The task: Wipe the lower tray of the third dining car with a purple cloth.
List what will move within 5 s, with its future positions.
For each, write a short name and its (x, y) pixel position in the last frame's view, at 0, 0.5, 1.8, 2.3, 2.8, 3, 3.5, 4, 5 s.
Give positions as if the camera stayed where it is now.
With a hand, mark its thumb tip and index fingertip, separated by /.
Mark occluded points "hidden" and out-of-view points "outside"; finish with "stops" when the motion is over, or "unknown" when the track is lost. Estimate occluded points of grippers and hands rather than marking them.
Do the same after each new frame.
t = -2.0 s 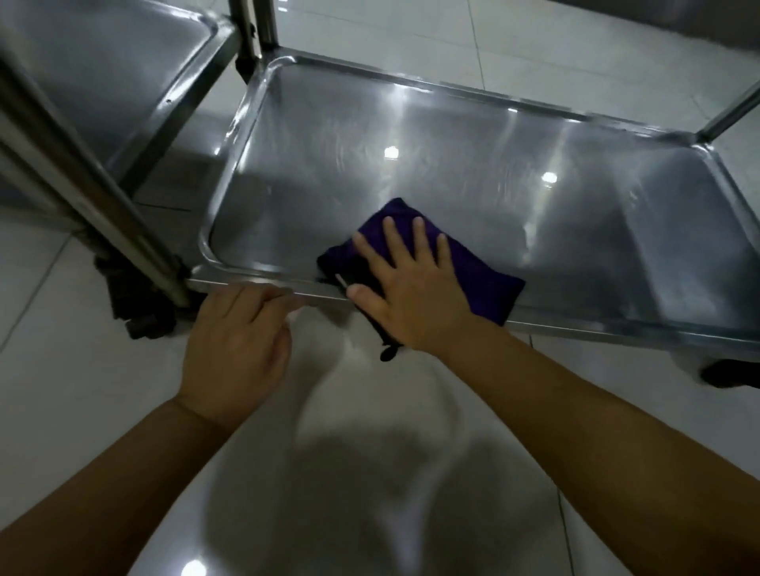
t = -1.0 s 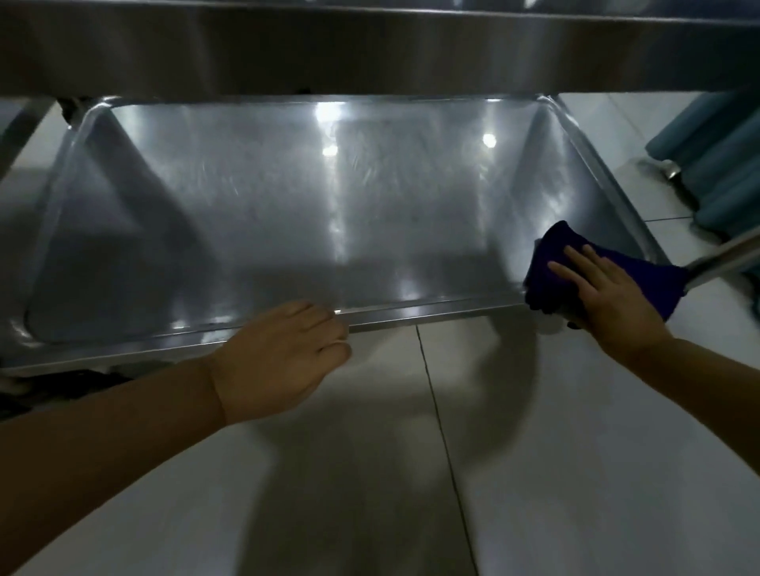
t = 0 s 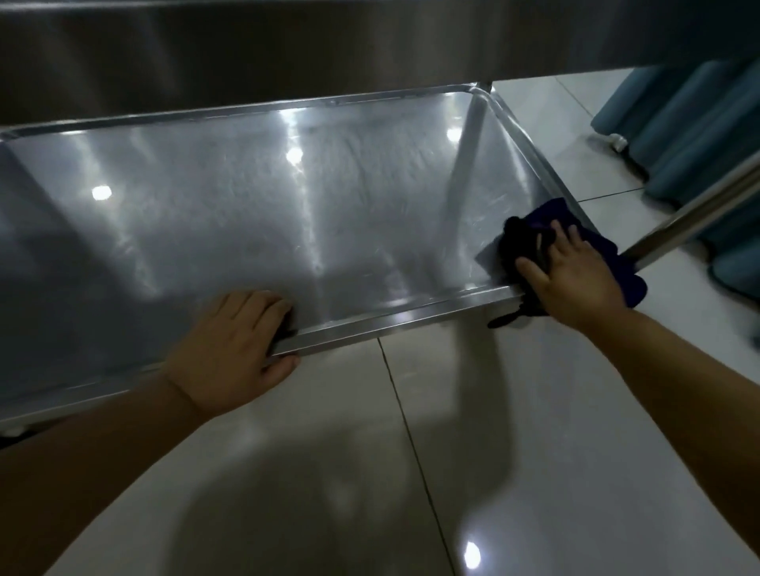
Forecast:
purple cloth: (568, 261) (351, 252) (385, 184) (454, 192) (166, 211) (96, 266) (383, 206) (193, 279) (277, 332)
left hand: (296, 351)/(276, 313) (303, 342)/(274, 314) (293, 351)/(274, 311) (286, 358)/(274, 315) (118, 399)/(93, 390) (111, 392)/(94, 392) (113, 388)/(109, 381) (74, 401)/(84, 383) (5, 473)/(26, 424)
right hand: (515, 258)/(534, 238) (294, 266)/(301, 218) (341, 188)/(343, 154) (408, 174)/(432, 152) (97, 218)/(111, 179) (32, 298)/(16, 257) (339, 202)/(348, 167) (123, 285)/(139, 235) (233, 359)/(233, 301)

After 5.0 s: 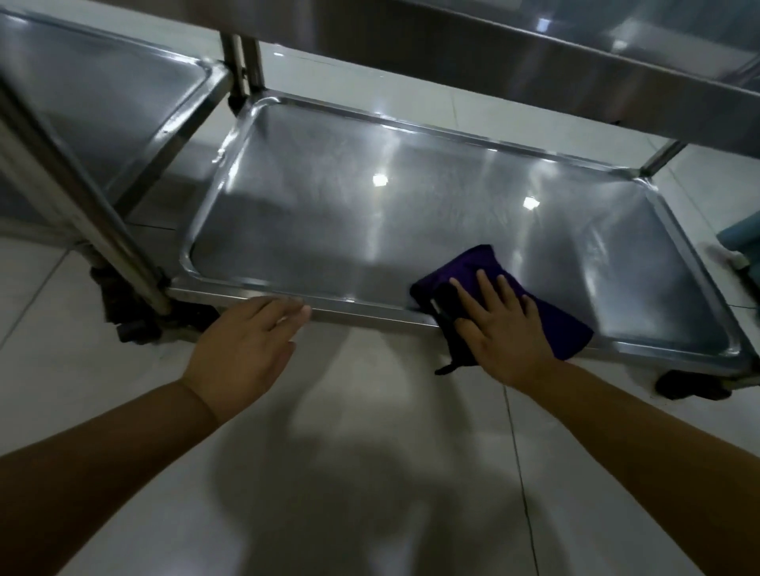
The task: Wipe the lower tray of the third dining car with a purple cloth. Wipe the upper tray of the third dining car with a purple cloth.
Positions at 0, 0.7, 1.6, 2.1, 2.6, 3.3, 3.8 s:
purple cloth: (496, 309) (305, 280) (705, 353) outside hidden hidden hidden
left hand: (292, 336)/(297, 310) (232, 348)/(240, 349) (652, 375)/(645, 382) outside unknown
right hand: (459, 317)/(457, 275) (277, 315)/(245, 264) (722, 382)/(697, 331) outside unknown

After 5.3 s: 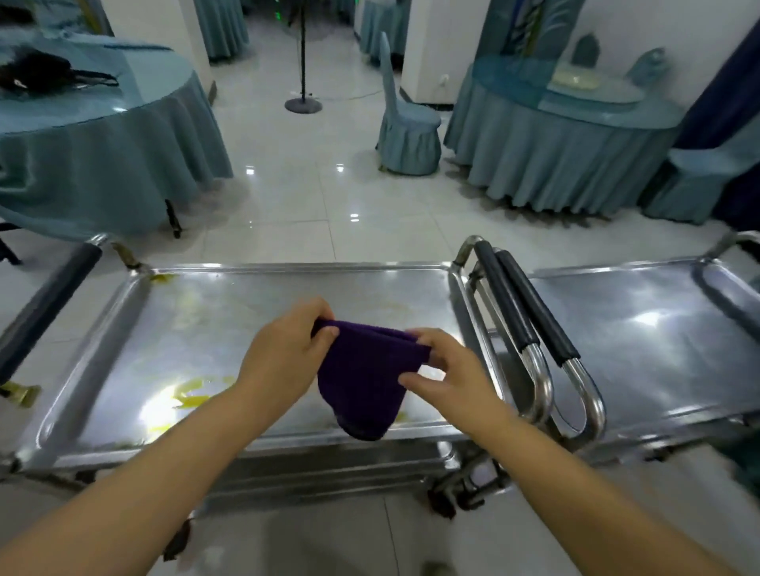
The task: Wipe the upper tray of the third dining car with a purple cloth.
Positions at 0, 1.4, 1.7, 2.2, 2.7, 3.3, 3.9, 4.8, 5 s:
purple cloth: (367, 374) (474, 372) (452, 305) (469, 366) (448, 310) (443, 338) (422, 312) (416, 386) (404, 353)
left hand: (331, 322)/(333, 326) (386, 365)/(375, 330) (372, 343)/(365, 313) (365, 340)/(362, 322) (361, 342)/(357, 327) (358, 343)/(358, 323) (358, 340)/(360, 314) (347, 347)/(347, 325) (324, 363)/(317, 329)
right hand: (400, 380)/(406, 360) (453, 364)/(458, 340) (432, 299)/(434, 281) (447, 367)/(445, 343) (425, 307)/(425, 288) (418, 342)/(415, 320) (394, 316)/(401, 292) (384, 395)/(391, 361) (373, 359)/(379, 330)

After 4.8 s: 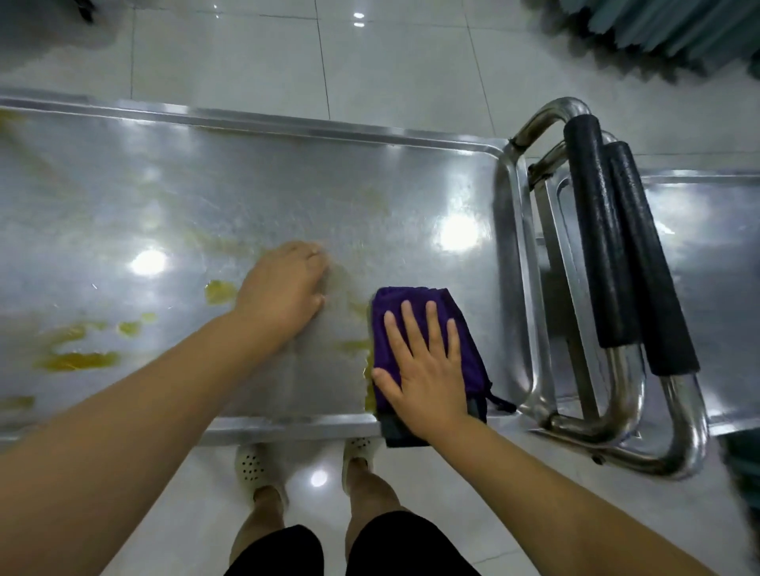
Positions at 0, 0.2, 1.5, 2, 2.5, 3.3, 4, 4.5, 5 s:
purple cloth: (425, 362) (413, 306) (370, 258) (356, 211) (330, 349) (307, 260) (278, 215) (261, 232) (242, 316)
left hand: (323, 292)/(326, 250) (284, 317)/(275, 253) (235, 337)/(220, 272) (230, 336)/(218, 271) (230, 335)/(215, 266) (229, 328)/(215, 255) (138, 303)/(120, 262) (115, 296)/(115, 259) (104, 298)/(108, 258)
right hand: (375, 370)/(392, 316) (364, 312)/(378, 261) (323, 261)/(345, 215) (311, 210)/(332, 165) (276, 352)/(300, 297) (255, 266)/(274, 214) (227, 222)/(243, 173) (207, 241)/(224, 188) (187, 329)/(209, 270)

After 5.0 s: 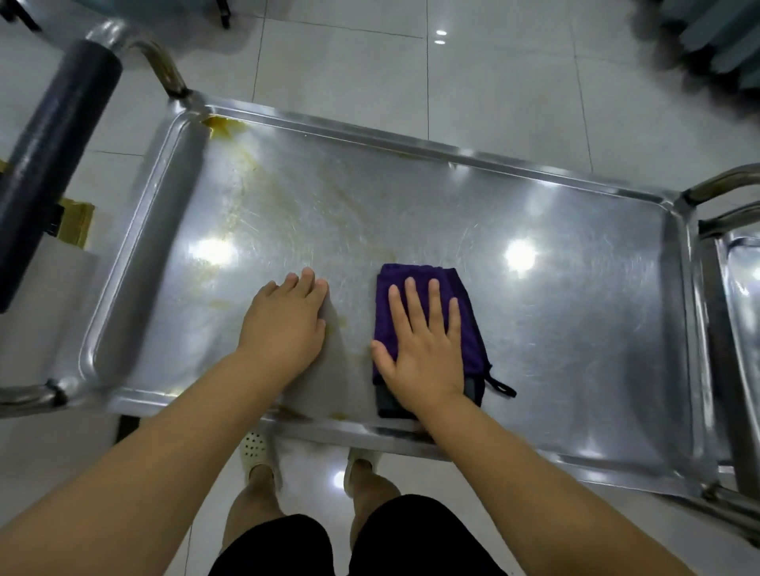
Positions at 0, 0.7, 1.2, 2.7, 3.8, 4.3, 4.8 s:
purple cloth: (427, 340) (423, 235) (385, 346) (369, 334) (299, 336) (324, 182) (272, 282)
left hand: (323, 308)/(324, 270) (311, 302)/(320, 263) (300, 302)/(320, 262) (331, 351)/(364, 313) (67, 218)/(98, 215) (73, 213)/(93, 219) (67, 208)/(79, 222)
right hand: (378, 343)/(398, 291) (378, 230)/(400, 188) (337, 336)/(367, 288) (369, 319)/(375, 275) (255, 331)/(290, 282) (285, 172)/(316, 136) (225, 281)/(261, 235)

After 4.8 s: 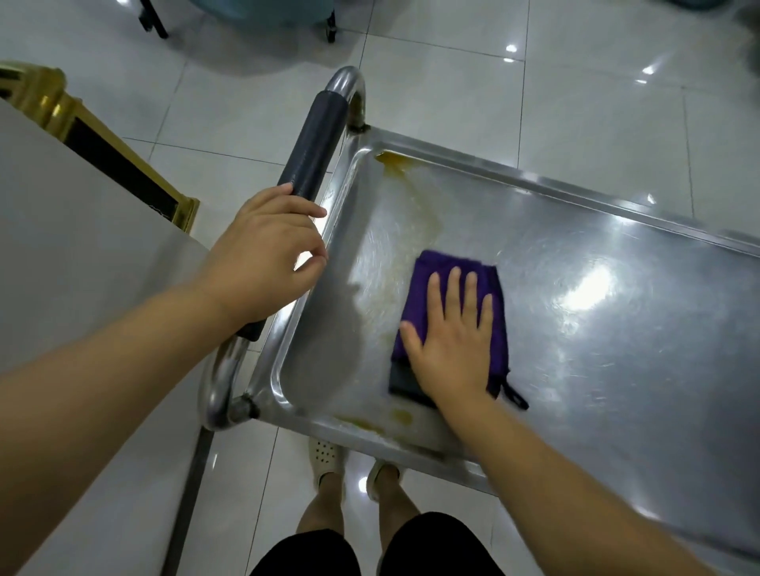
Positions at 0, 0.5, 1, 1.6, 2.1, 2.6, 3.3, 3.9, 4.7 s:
purple cloth: (451, 327) (450, 280) (448, 244) (413, 333) (420, 184) (403, 297) (386, 212) (357, 308) (410, 427)
left hand: (321, 253)/(318, 263) (321, 252)/(316, 262) (323, 251)/(321, 260) (316, 247)/(324, 235) (314, 249)/(322, 239) (310, 243)/(322, 247) (308, 237)/(322, 244) (266, 297)/(271, 235) (271, 285)/(279, 230)
right hand: (408, 321)/(440, 278) (405, 277)/(435, 231) (403, 241)/(430, 195) (364, 336)/(390, 283) (374, 182)/(398, 138) (352, 302)/(377, 250) (337, 210)/(351, 163) (305, 318)/(311, 260) (383, 469)/(365, 417)

